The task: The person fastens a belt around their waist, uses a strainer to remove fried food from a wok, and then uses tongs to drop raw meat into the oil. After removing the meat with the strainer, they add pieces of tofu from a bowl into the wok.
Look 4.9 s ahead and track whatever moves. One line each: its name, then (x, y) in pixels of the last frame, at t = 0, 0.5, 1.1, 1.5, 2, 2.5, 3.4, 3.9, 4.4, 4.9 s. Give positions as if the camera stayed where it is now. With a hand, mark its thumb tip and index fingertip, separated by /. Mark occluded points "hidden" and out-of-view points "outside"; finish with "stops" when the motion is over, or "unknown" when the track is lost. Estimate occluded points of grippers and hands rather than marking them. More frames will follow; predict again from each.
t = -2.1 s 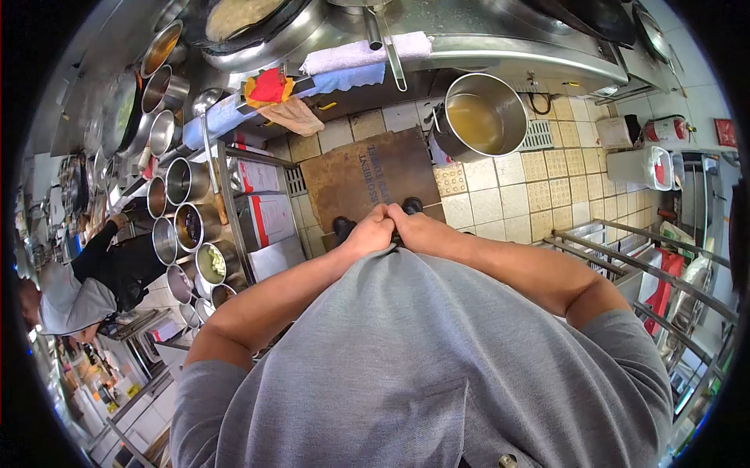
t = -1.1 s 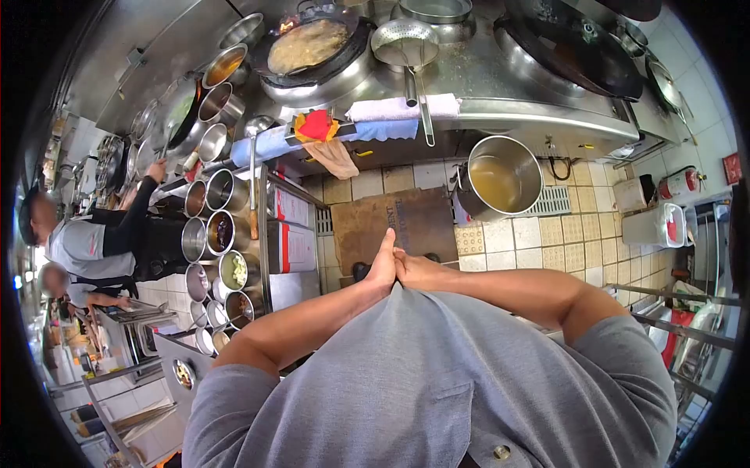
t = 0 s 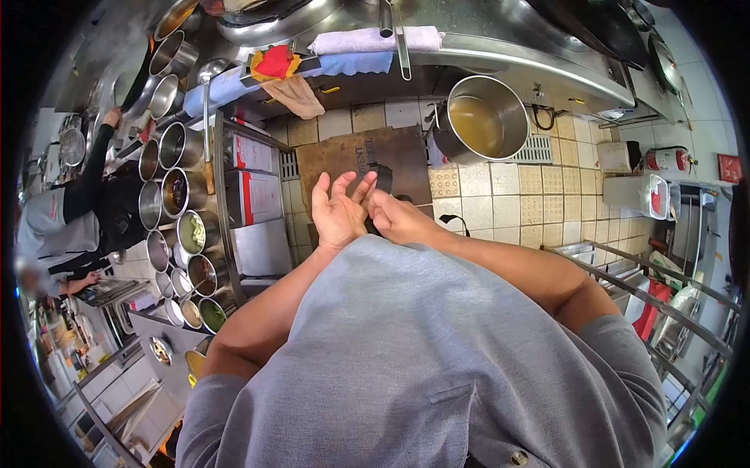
left hand: (321, 174)/(352, 176) (359, 191)/(368, 198) (297, 227)/(309, 239) (224, 213)/(234, 232) (395, 232)/(386, 217) (402, 232)/(395, 222) (250, 199)/(262, 208) (304, 212)/(313, 224) (346, 285)/(351, 268) (359, 301)/(360, 291)
right hand: (375, 209)/(372, 207) (373, 233)/(373, 229) (435, 223)/(436, 211) (570, 206)/(561, 206) (382, 173)/(374, 193) (392, 172)/(376, 197) (556, 143)/(551, 155) (418, 232)/(412, 236) (355, 238)/(344, 250) (363, 260)/(367, 257)

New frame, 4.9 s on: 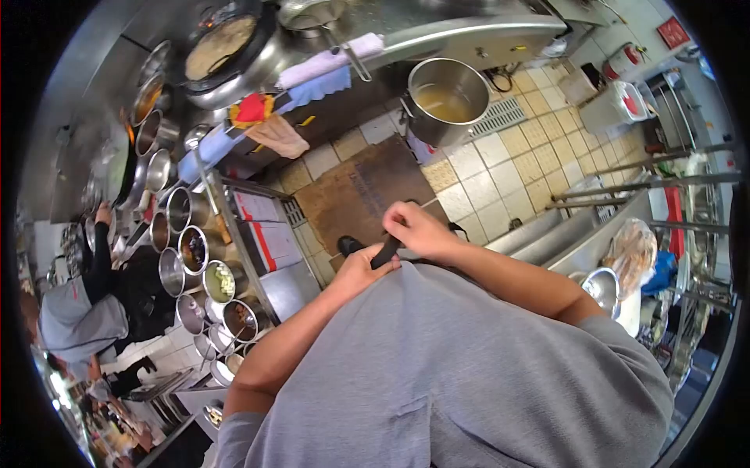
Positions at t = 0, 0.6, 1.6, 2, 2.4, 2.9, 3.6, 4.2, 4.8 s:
left hand: (398, 266)/(396, 259) (341, 253)/(347, 253) (308, 303)/(310, 304) (268, 308)/(279, 312) (292, 248)/(295, 255) (365, 239)/(366, 233) (372, 258)/(363, 250) (383, 260)/(368, 251) (358, 239)/(361, 250)
right hand: (388, 222)/(391, 221) (463, 241)/(467, 242) (480, 288)/(480, 289) (488, 253)/(485, 252) (434, 188)/(442, 200) (374, 224)/(388, 224) (374, 241)/(387, 241) (374, 242)/(385, 245) (365, 246)/(375, 248)

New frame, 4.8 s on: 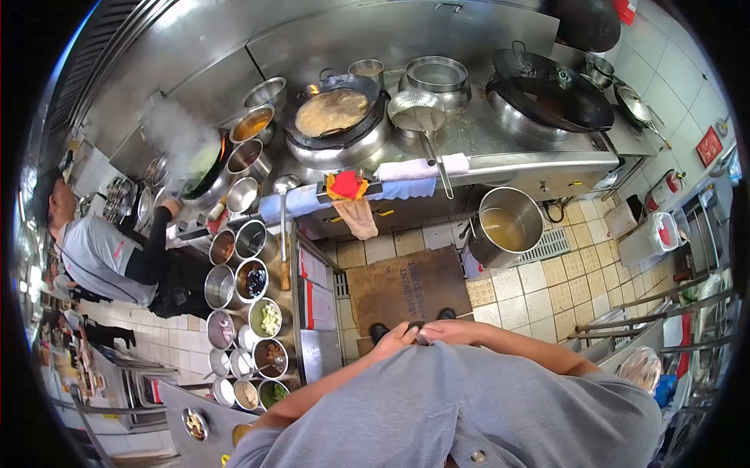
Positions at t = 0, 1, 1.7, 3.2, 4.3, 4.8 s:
wire mesh strainer with long handle: (418, 118) (408, 108) (325, 77) (325, 91) (348, 81) hidden
golden fried food pieces: (332, 112) (332, 112) (332, 112) (316, 120) (328, 116) (328, 116)
left hand: (416, 329)/(413, 338) (401, 276)/(405, 273) (361, 236)/(365, 234) (357, 271)/(359, 273) (361, 303)/(362, 306) (386, 324)/(386, 322)
right hand: (423, 336)/(427, 340) (440, 164)/(448, 150) (418, 124)/(413, 114) (375, 113)/(373, 113) (389, 107)/(387, 105) (371, 112)/(369, 117)

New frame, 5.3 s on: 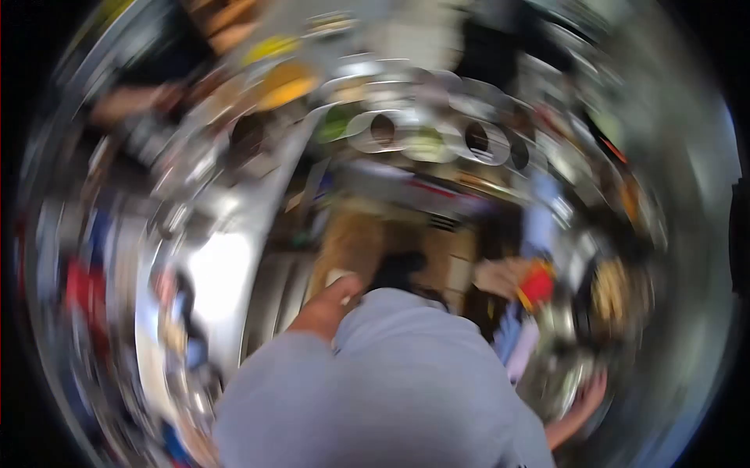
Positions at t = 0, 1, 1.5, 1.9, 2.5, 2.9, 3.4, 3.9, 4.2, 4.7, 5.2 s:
wire mesh strainer with long handle: hidden (655, 369) (642, 384) (642, 359) (622, 310) (625, 297) (628, 317) (595, 422) (583, 426) (603, 418) (646, 352)
golden fried food pieces: (609, 292) (609, 292) (609, 292) (609, 292) (612, 282) (615, 269) (617, 288) (590, 404) (576, 406) (563, 374) (563, 374)
left hand: (355, 292)/(354, 292) (383, 223)/(381, 230) (359, 214)/(358, 220) (427, 220)/(428, 222) (381, 221)/(377, 222) (388, 220)/(384, 221) (394, 227)/(387, 227) (396, 222)/(391, 217) (398, 236)/(400, 230) (475, 317)/(490, 315) (472, 326)/(482, 319)
right hand: (596, 374)/(600, 362) (594, 403)/(597, 399) (601, 406)/(603, 408) (597, 406)/(601, 400) (585, 358)/(587, 355) (584, 335)/(586, 329) (569, 356)/(571, 352) (534, 439)/(536, 437) (516, 445)/(518, 445) (536, 442)/(539, 442) (587, 410)/(591, 406)

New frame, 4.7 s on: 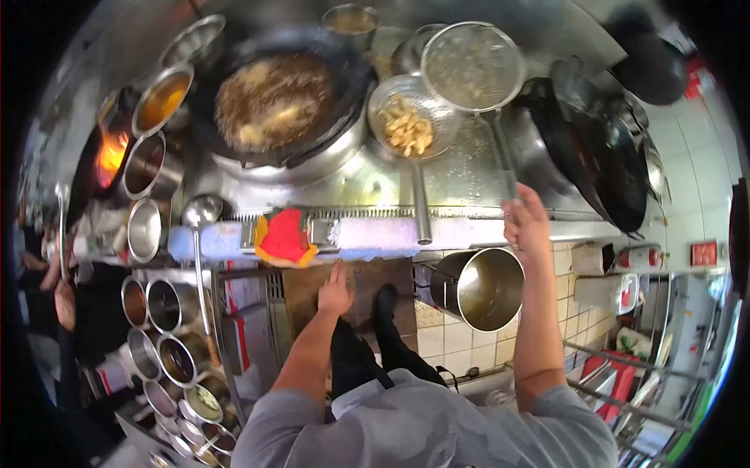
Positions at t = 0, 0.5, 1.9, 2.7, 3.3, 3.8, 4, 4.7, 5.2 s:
wire mesh strainer with long handle: (472, 68) (334, 24) (306, 95) (573, 96) (593, 56) (518, 49) (532, 151) (564, 461) outside
perforated steel skimmer ladle: (411, 118) (411, 118) (411, 118) (411, 118) (417, 124) (426, 141) (432, 143) (566, 383) outside
golden fried food pieces: (405, 126) (405, 126) (405, 126) (405, 126) (412, 126) (429, 141) (430, 139) (567, 394) outside
left hand: (350, 291)/(343, 269) (363, 280)/(354, 263) (334, 342)/(329, 336) (395, 294)/(399, 290) (430, 178)/(426, 183) (401, 228)/(398, 232) (398, 239)/(393, 243) (506, 418)/(503, 425) outside
right hand: (516, 201)/(516, 187) (460, 136)/(451, 119) (412, 190)/(405, 180) (583, 226)/(584, 209) (609, 204)/(610, 180) (519, 228)/(523, 211) (500, 278)/(495, 270) outside outside

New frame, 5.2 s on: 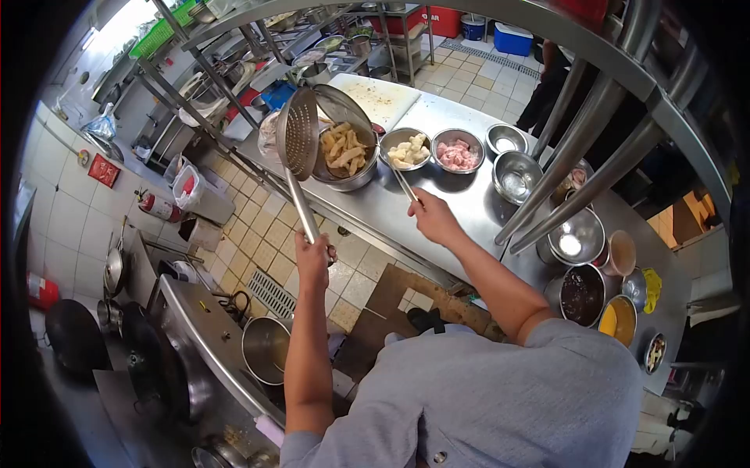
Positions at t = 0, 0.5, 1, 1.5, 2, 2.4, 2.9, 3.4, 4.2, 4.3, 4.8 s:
wire mesh strainer with long handle: (347, 117) (327, 103) (235, 156) (239, 154) (252, 156) (272, 153) (233, 187) (197, 399) outside outside outside
perforated steel skimmer ladle: (299, 135) (207, 303) (256, 465) outside stops
small steel tofu bowl: (405, 150) (405, 150) (405, 150) (405, 150) (404, 147) (401, 181) (380, 226) outside outside outside outside
pale tofu pieces: (408, 152) (408, 152) (408, 152) (408, 152) (406, 149) (403, 182) (384, 226) outside outside outside outside
left hand: (327, 236)/(316, 231) (245, 366)/(248, 354) (268, 466)/outside (282, 374)/(290, 362) (400, 162)/(402, 168) (398, 205)/(398, 207) (366, 258)/(367, 256) outside outside outside outside
right hand: (415, 203)/(408, 193) (399, 187)/(394, 177) (324, 177)/(323, 179) (321, 211)/(319, 205) (357, 222)/(342, 219) (369, 217)/(361, 215) (330, 243)/(322, 239) (271, 376)/(268, 380) outside outside outside

